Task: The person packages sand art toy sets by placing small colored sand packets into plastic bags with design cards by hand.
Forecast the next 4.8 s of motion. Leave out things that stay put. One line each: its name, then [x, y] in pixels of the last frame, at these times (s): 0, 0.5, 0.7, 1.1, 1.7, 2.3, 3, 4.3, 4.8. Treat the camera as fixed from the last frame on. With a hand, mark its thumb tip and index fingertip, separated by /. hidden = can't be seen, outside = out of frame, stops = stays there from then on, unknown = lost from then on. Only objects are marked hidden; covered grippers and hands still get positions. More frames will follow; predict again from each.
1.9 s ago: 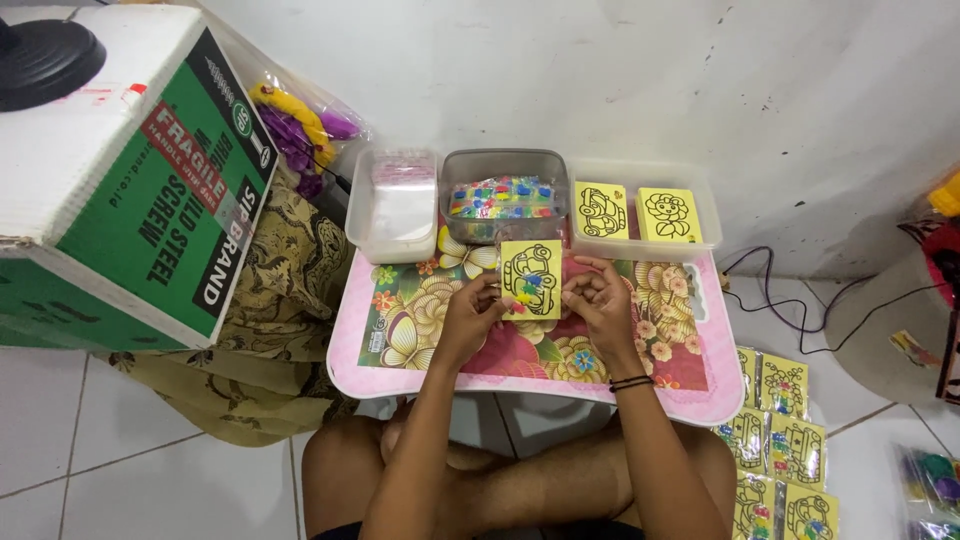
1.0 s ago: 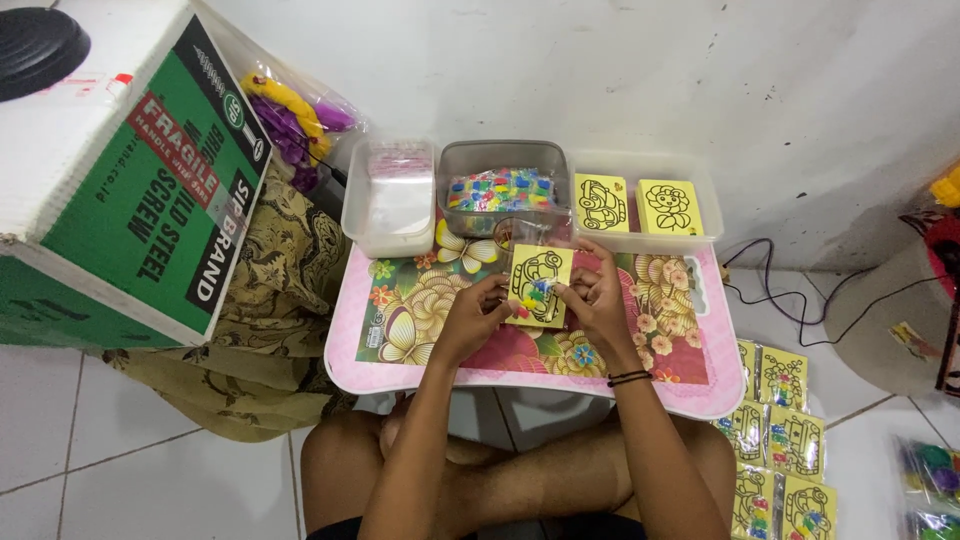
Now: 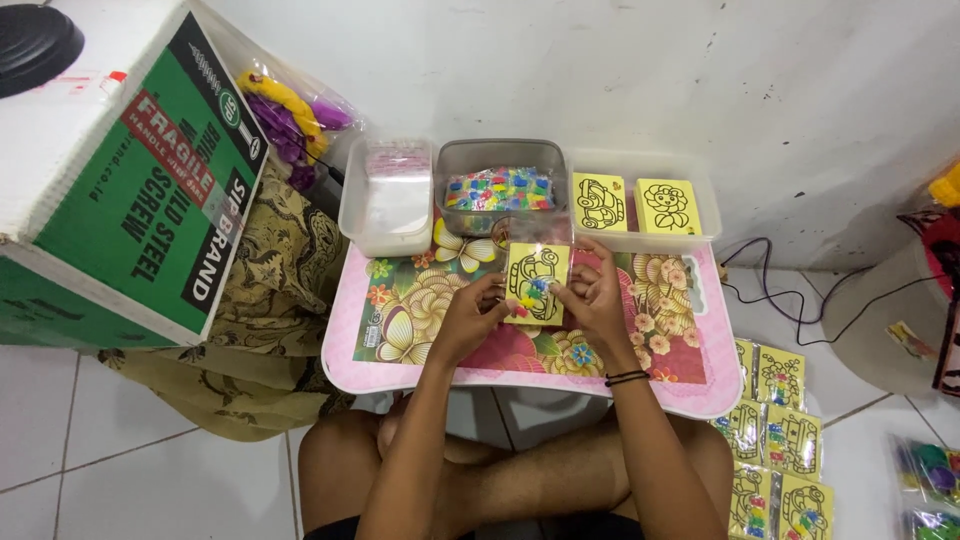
yellow car design card with sand packets in clear bag: [537, 283] [535, 289] [534, 296] [535, 302] [536, 303] [536, 316] stops
left hand: [519, 301]/[515, 282] [503, 284]/[506, 271] [504, 287]/[507, 279] [509, 291]/[511, 283] [508, 290]/[509, 285] [502, 287]/[489, 264] [501, 292]/[508, 278] [507, 284]/[508, 280] [509, 279]/[508, 284]
right hand: [550, 284]/[582, 232] [562, 290]/[585, 238] [560, 289]/[579, 237] [559, 291]/[573, 235] [561, 291]/[570, 243] [558, 301]/[556, 261] [558, 288]/[552, 274] [550, 287]/[550, 280] [555, 286]/[557, 286]

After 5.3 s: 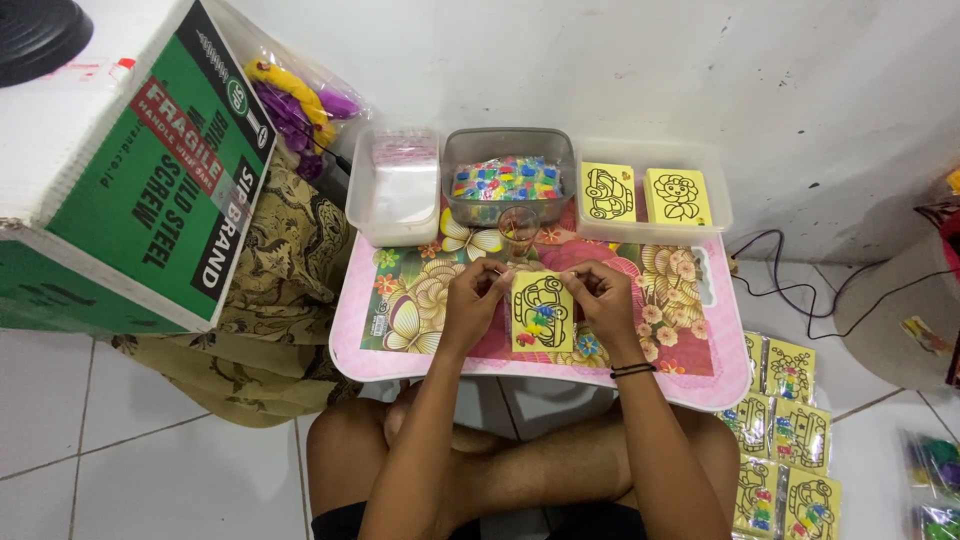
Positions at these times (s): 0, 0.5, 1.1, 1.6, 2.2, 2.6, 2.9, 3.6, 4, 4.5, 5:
left hand: [510, 273]/[511, 273] [507, 269]/[508, 274] [525, 288]/[523, 282] [524, 286]/[527, 281] [532, 289]/[533, 287] [535, 288]/[533, 287] [533, 288]/[533, 287] [517, 294]/[518, 279] [511, 290]/[512, 273] [524, 300]/[521, 274] [519, 303]/[517, 270]
right hand: [564, 276]/[562, 278] [567, 274]/[563, 280] [556, 279]/[558, 282] [558, 282]/[556, 276] [547, 289]/[538, 284] [543, 288]/[542, 281] [553, 286]/[553, 280] [566, 291]/[567, 256] [560, 293]/[563, 285] [579, 282]/[579, 279] [577, 287]/[580, 269]

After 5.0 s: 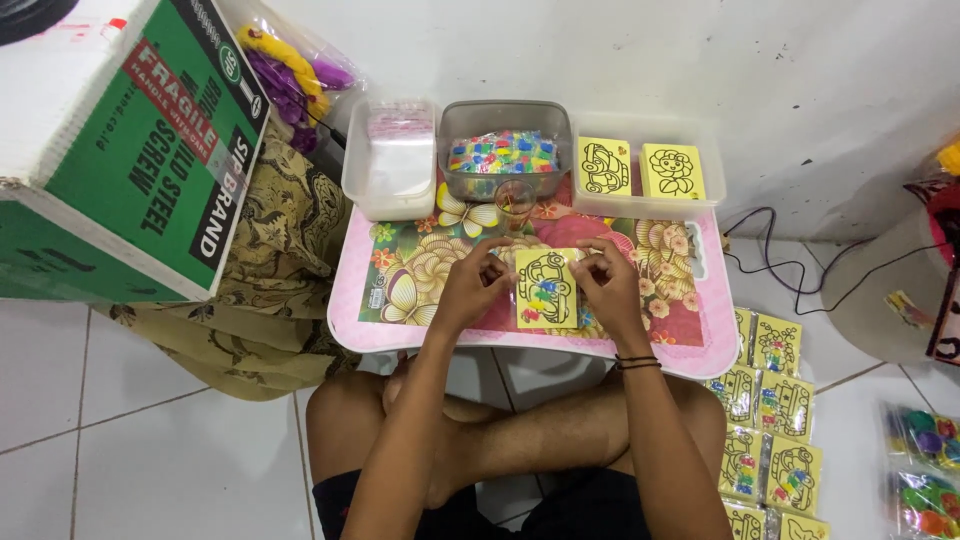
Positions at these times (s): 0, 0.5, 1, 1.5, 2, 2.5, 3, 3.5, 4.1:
yellow car design card with sand packets in clear bag: [546, 288] [548, 284] [542, 282] [547, 280] [559, 275] [635, 289] [812, 374] [834, 474] [813, 437]
left hand: [515, 280]/[513, 247] [518, 284]/[514, 246] [512, 276]/[508, 241] [510, 280]/[510, 243] [502, 277]/[508, 242] [500, 272]/[513, 254] [490, 267]/[502, 255] stops
right hand: [573, 263]/[576, 246] [570, 269]/[584, 235] [567, 280]/[575, 236] [573, 274]/[586, 239] [585, 270]/[596, 243] [662, 291]/[678, 266] [850, 387]/[861, 377] [869, 495]/[889, 484] [844, 451]/[859, 445]

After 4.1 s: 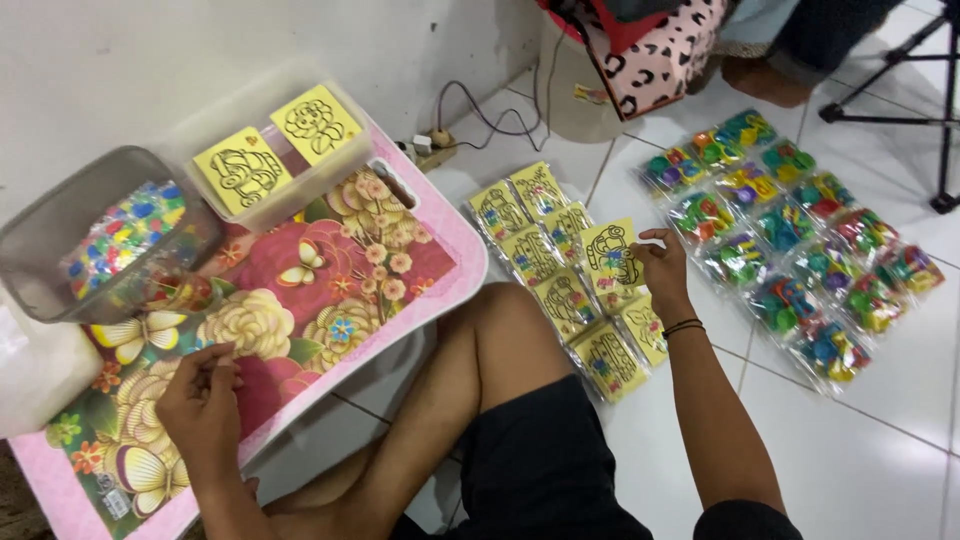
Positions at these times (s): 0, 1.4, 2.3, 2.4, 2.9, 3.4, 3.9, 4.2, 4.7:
yellow car design card with sand packets in clear bag: [612, 255] [495, 186] [491, 184] [491, 184] [488, 182] [490, 196] [493, 198] [490, 197] [507, 215]
left hand: [226, 365]/[228, 347] [220, 384]/[221, 370] [221, 387]/[221, 372] [220, 387]/[221, 372] [221, 383]/[222, 368] [222, 380]/[223, 367] [223, 378]/[224, 365] stops
right hand: [635, 249]/[640, 237] [517, 201]/[518, 193] [474, 224]/[474, 197] [474, 224]/[474, 197] [479, 217]/[486, 182] [507, 209]/[525, 197] [505, 206]/[518, 193] [505, 202]/[523, 191] [521, 194]/[535, 174]

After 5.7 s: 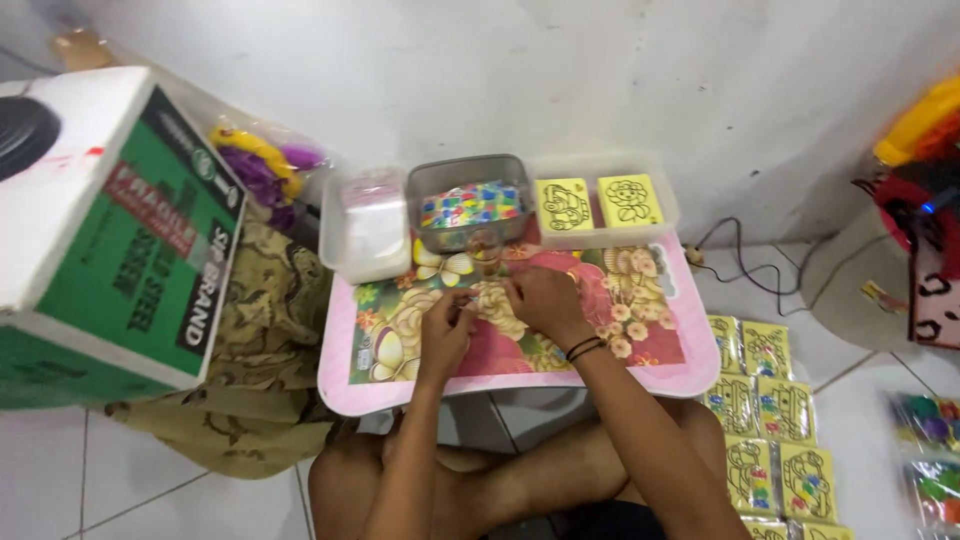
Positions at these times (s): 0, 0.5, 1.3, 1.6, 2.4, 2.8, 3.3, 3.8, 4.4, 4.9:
empty clear plastic bag: hidden hidden hidden [377, 220] [380, 222] [361, 198] [509, 242] [538, 279] [543, 281] [528, 292]
left hand: [472, 307]/[479, 296] [472, 295]/[479, 287] [396, 231]/[400, 227] [383, 240]/[380, 236] [391, 241]/[379, 247] [374, 203]/[372, 203] [500, 257]/[498, 250] [516, 305]/[513, 299] [461, 277]/[469, 284] [506, 290]/[504, 280]
right hand: [506, 283]/[523, 299] [514, 284]/[527, 295] [520, 282]/[539, 298] [522, 279]/[541, 296] [523, 280]/[541, 296] [529, 271]/[547, 289] [599, 248]/[560, 271] [561, 266]/[558, 262] [568, 267]/[567, 262] [555, 274]/[555, 270]

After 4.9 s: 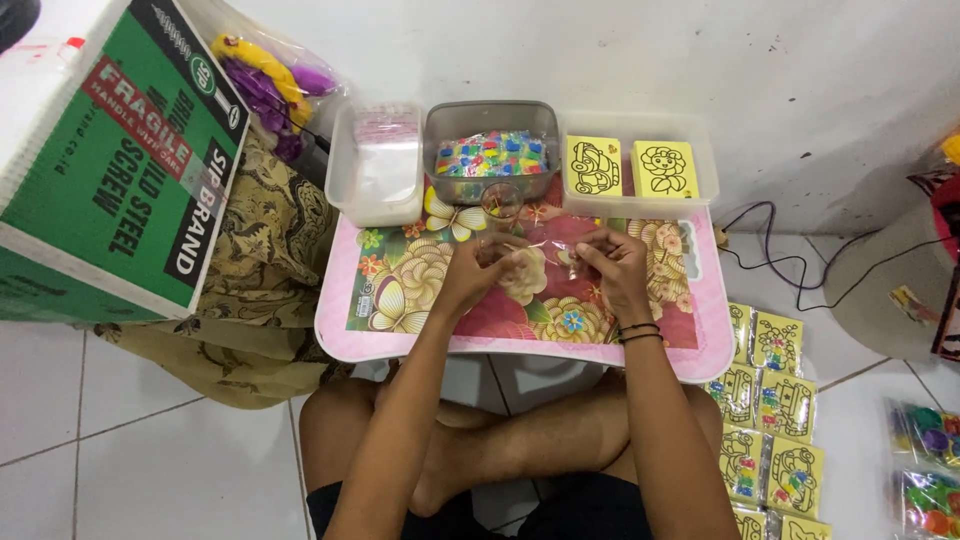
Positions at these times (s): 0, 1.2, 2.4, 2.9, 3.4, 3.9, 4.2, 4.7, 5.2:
left hand: [524, 258]/[521, 246] [513, 253]/[499, 279] [515, 259]/[511, 275] [506, 253]/[515, 268] [500, 244]/[492, 285] [504, 242]/[482, 286] [502, 245]/[483, 287] [497, 239]/[486, 284] [500, 241]/[495, 285]
right hand: [578, 247]/[579, 241] [595, 232]/[589, 249] [589, 239]/[570, 262] [613, 226]/[558, 236] [590, 242]/[563, 256] [595, 230]/[563, 250] [591, 230]/[554, 251] [588, 245]/[554, 252] [590, 242]/[549, 266]

